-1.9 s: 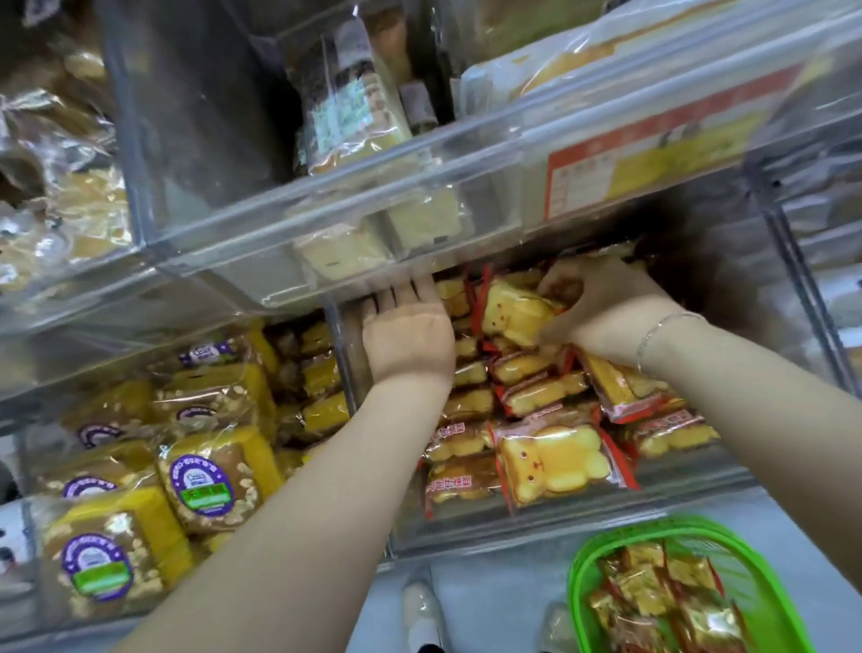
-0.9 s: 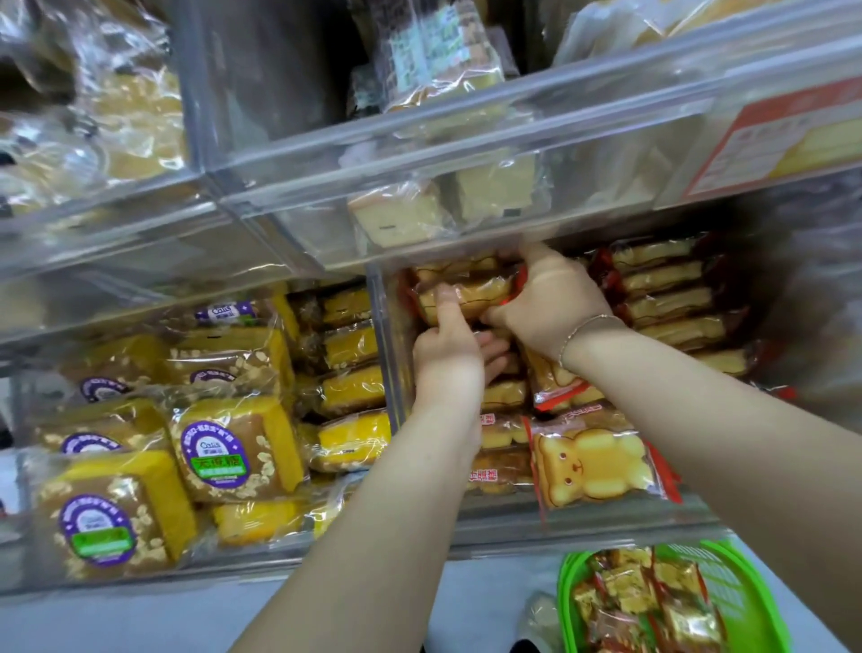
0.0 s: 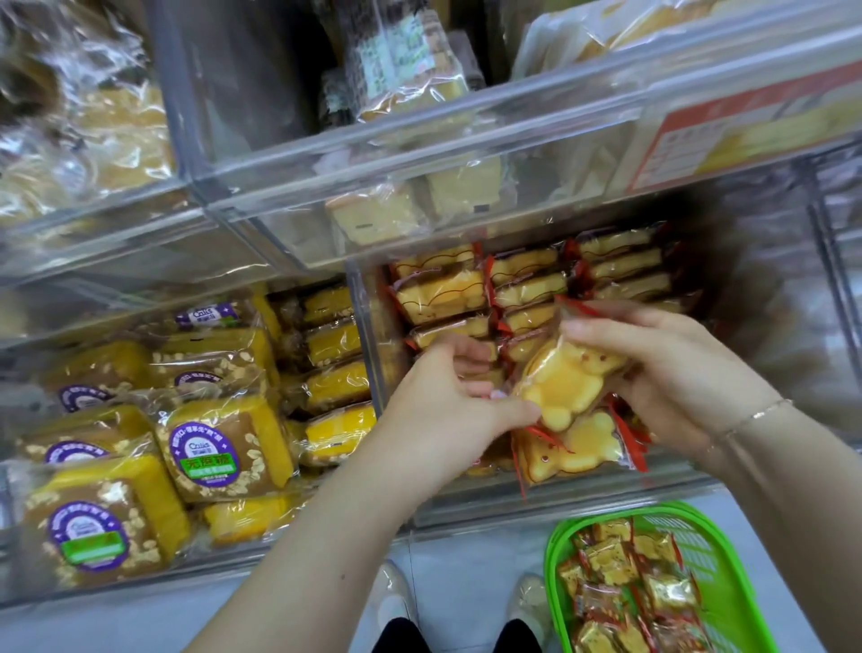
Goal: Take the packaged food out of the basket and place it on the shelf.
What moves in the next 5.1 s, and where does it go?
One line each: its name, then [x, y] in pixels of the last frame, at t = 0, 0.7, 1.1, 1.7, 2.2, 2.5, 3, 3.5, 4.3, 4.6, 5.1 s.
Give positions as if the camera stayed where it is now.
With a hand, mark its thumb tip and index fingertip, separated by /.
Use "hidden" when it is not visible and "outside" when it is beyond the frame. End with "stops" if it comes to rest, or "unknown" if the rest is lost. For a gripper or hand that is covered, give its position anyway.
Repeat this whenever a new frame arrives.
bear cake packet: [566, 374] [466, 307] [470, 309] [455, 314] [455, 314] hidden hidden hidden hidden hidden hidden
bear cake packet: [576, 448] [576, 448] [576, 448] [579, 394] [499, 382] [486, 322] [472, 337] [469, 335] hidden hidden hidden
left hand: [551, 397]/[507, 340] [494, 351]/[490, 323] [450, 354]/[454, 336] [484, 379]/[499, 322] [446, 436]/[455, 391] [422, 355]/[425, 324] [454, 333]/[460, 244] [460, 351]/[449, 259] [652, 647]/outside outside/[623, 642] [600, 624]/[628, 606]
right hand: [566, 329]/[551, 311] [495, 313]/[497, 272] [500, 322]/[506, 309] [598, 411]/[568, 365] [509, 398]/[521, 369] [495, 317]/[513, 306] [476, 355]/[486, 277] [461, 334]/[488, 236] outside outside outside

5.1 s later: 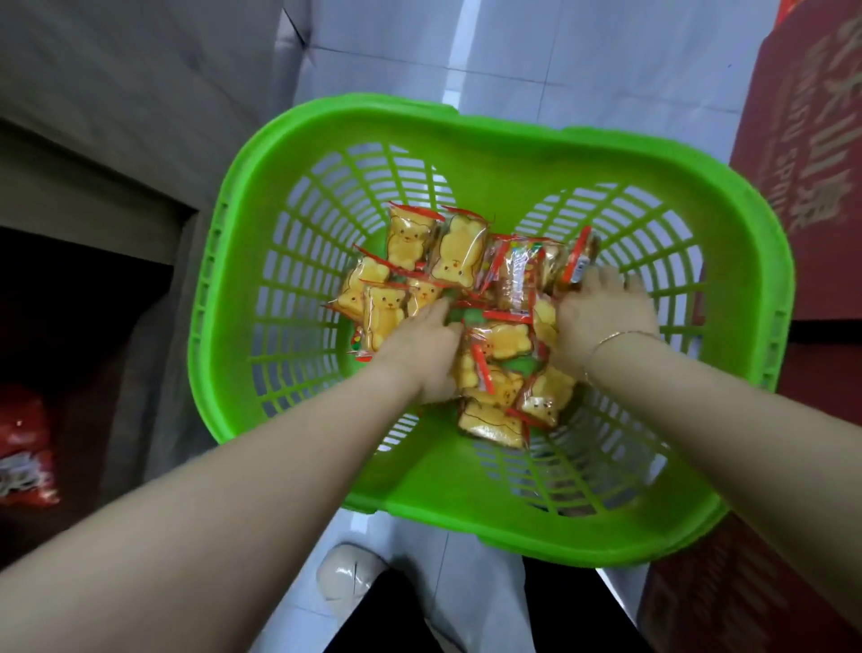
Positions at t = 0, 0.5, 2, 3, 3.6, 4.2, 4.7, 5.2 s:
left hand: [455, 385]/[458, 326] [421, 396]/[463, 319] unknown
right hand: [557, 341]/[569, 299] [572, 319]/[562, 285] unknown

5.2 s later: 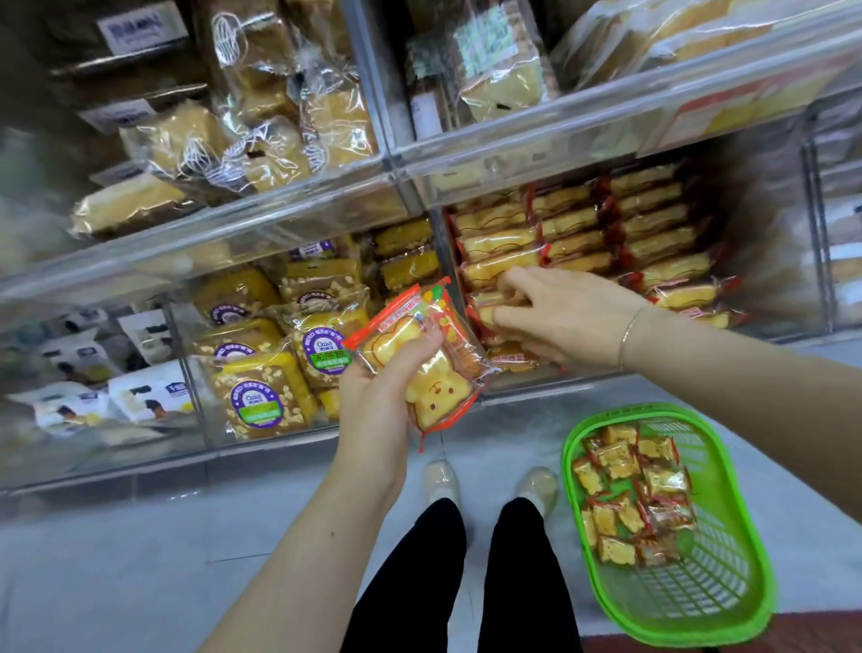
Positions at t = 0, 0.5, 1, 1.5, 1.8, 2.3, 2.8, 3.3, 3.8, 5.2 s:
bear cake packet: [501, 323] [535, 321] [535, 321] [535, 321] [535, 321] [535, 321] [542, 321] [544, 318] [542, 308] hidden
bear cake packet: [458, 337] [504, 335] [563, 306] [568, 331] [518, 350] [536, 359] [536, 359] [540, 345] [533, 333] [533, 333]
bear cake packet: [418, 366] [454, 368] [445, 348] [413, 354] [427, 358] [482, 337] [631, 305] [607, 343] [543, 368] [523, 375]
left hand: [451, 340]/[433, 320] [483, 335]/[478, 316] [471, 320]/[475, 304] [453, 328]/[448, 325] [456, 336]/[454, 327] [490, 337]/[478, 318] [523, 336]/[512, 327] [506, 331]/[494, 334] [522, 331]/[496, 323] [527, 334]/[523, 303]
right hand: [532, 339]/[508, 316] [538, 298]/[536, 312] [588, 329]/[582, 289] [580, 346]/[567, 317] [542, 352]/[545, 321] [568, 331]/[562, 312] [638, 325]/[645, 284] [614, 352]/[603, 319] [569, 369]/[557, 331] [549, 341]/[546, 330]

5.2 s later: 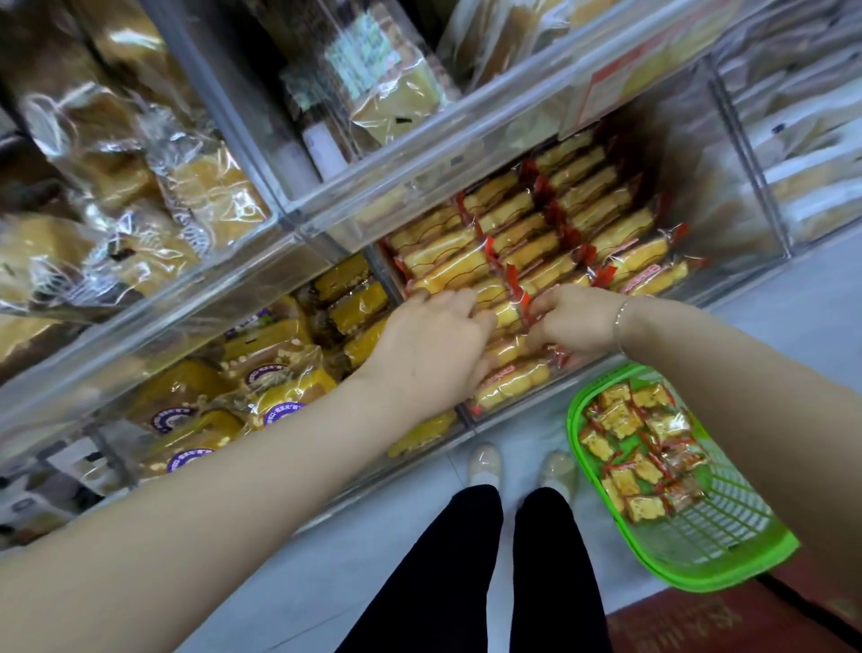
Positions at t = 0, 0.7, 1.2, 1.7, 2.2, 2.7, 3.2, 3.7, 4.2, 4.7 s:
bear cake packet: hidden hidden hidden hidden hidden hidden hidden hidden [766, 416] [816, 353]
bear cake packet: hidden hidden hidden hidden hidden hidden hidden hidden [717, 436] [700, 383]
left hand: [500, 345]/[486, 313] [467, 273]/[498, 235] [441, 294]/[467, 211] [466, 295]/[456, 213] [712, 454]/[722, 453] [639, 440]/[634, 399] [629, 448]/[629, 411] [632, 455]/[625, 415] [778, 443]/[773, 399] outside/[833, 292]
right hand: [524, 343]/[517, 330] [503, 319]/[502, 275] [508, 358]/[529, 325] [499, 317]/[506, 236] [781, 494]/[768, 490] [652, 469]/[699, 483] [642, 455]/[688, 468] [624, 462]/[632, 473] outside/[850, 416] outside

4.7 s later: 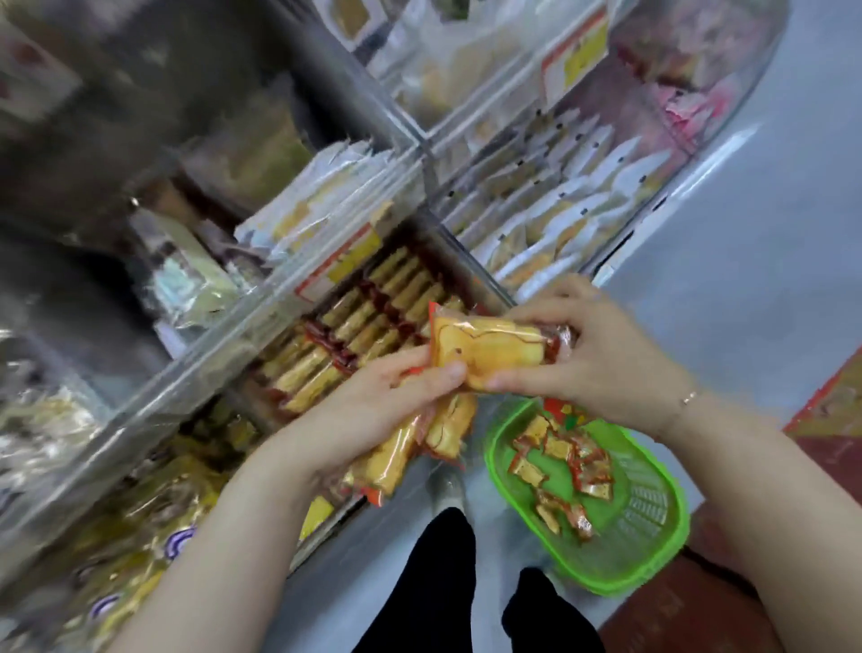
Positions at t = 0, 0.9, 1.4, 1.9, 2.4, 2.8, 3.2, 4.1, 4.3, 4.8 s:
bear cake packet: [488, 347] [361, 299] [331, 307] [335, 306] [335, 306] [335, 306] [335, 306] [335, 306] [335, 306] hidden
bear cake packet: [566, 404] [420, 333] [389, 329] [397, 310] [380, 340] [382, 306] [340, 314] [334, 310] stops
bear cake packet: [451, 424] [339, 370] [341, 368] [373, 363] [359, 387] [355, 376] [335, 390] [392, 350] [386, 347] [362, 322]
bear cake packet: [387, 460] [339, 426] [339, 424] [361, 411] [335, 417] [346, 422] [323, 440] [345, 375] [346, 373] [350, 364]
left hand: [466, 381]/[473, 378] [336, 371]/[319, 336] [344, 367]/[320, 330] [371, 344]/[368, 315] [364, 346]/[363, 332] [362, 353]/[352, 331] [332, 372]/[324, 347] [366, 357]/[354, 345] [349, 363]/[342, 343] [357, 355]/[332, 303]
right hand: [493, 389]/[486, 330] [377, 307]/[386, 289] [344, 289]/[355, 256] [393, 314]/[405, 293] [410, 305]/[406, 275] [385, 313]/[387, 289] [355, 303]/[346, 256] [399, 373]/[390, 335] [404, 330]/[376, 316] [379, 320]/[362, 260]

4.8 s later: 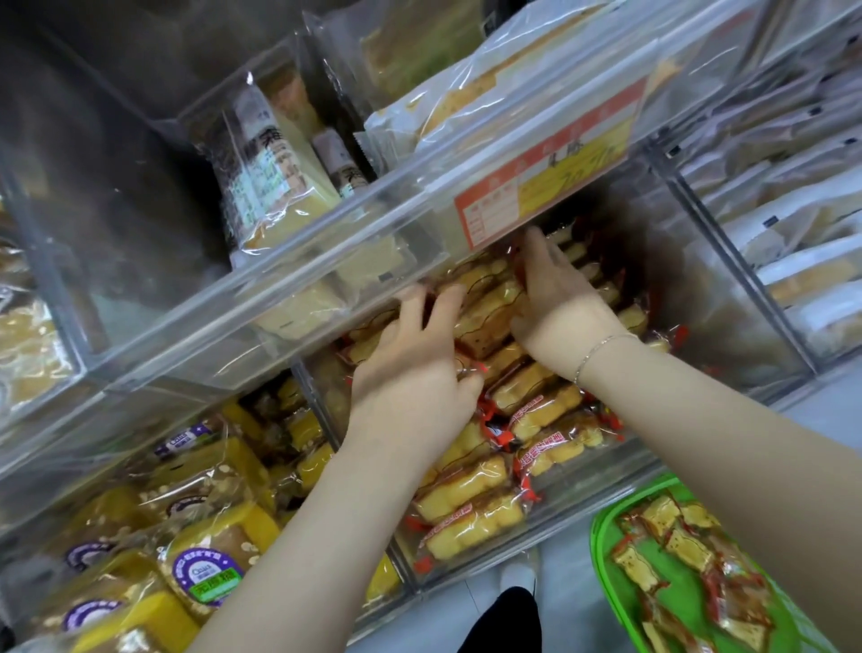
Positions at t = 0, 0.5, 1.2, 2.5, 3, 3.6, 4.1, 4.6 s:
bear cake packet: [488, 316] [486, 315] [479, 297] hidden hidden hidden hidden hidden
bear cake packet: [466, 370] [503, 362] [568, 348] [514, 333] [537, 367] hidden hidden hidden
bunch of bear cake packets: hidden hidden hidden hidden hidden [662, 629] [679, 606] [691, 603]
left hand: [478, 360]/[460, 276] [464, 347]/[450, 272] [543, 313]/[544, 300] [522, 354]/[474, 257] [861, 616]/outside [631, 578]/[650, 559] [638, 560]/[649, 547] [637, 539]/[651, 536]
right hand: [515, 317]/[508, 228] [511, 313]/[508, 249] [577, 370]/[565, 350] [534, 347]/[526, 243] outside [695, 646]/outside [682, 630]/[687, 597] [673, 606]/[671, 578]

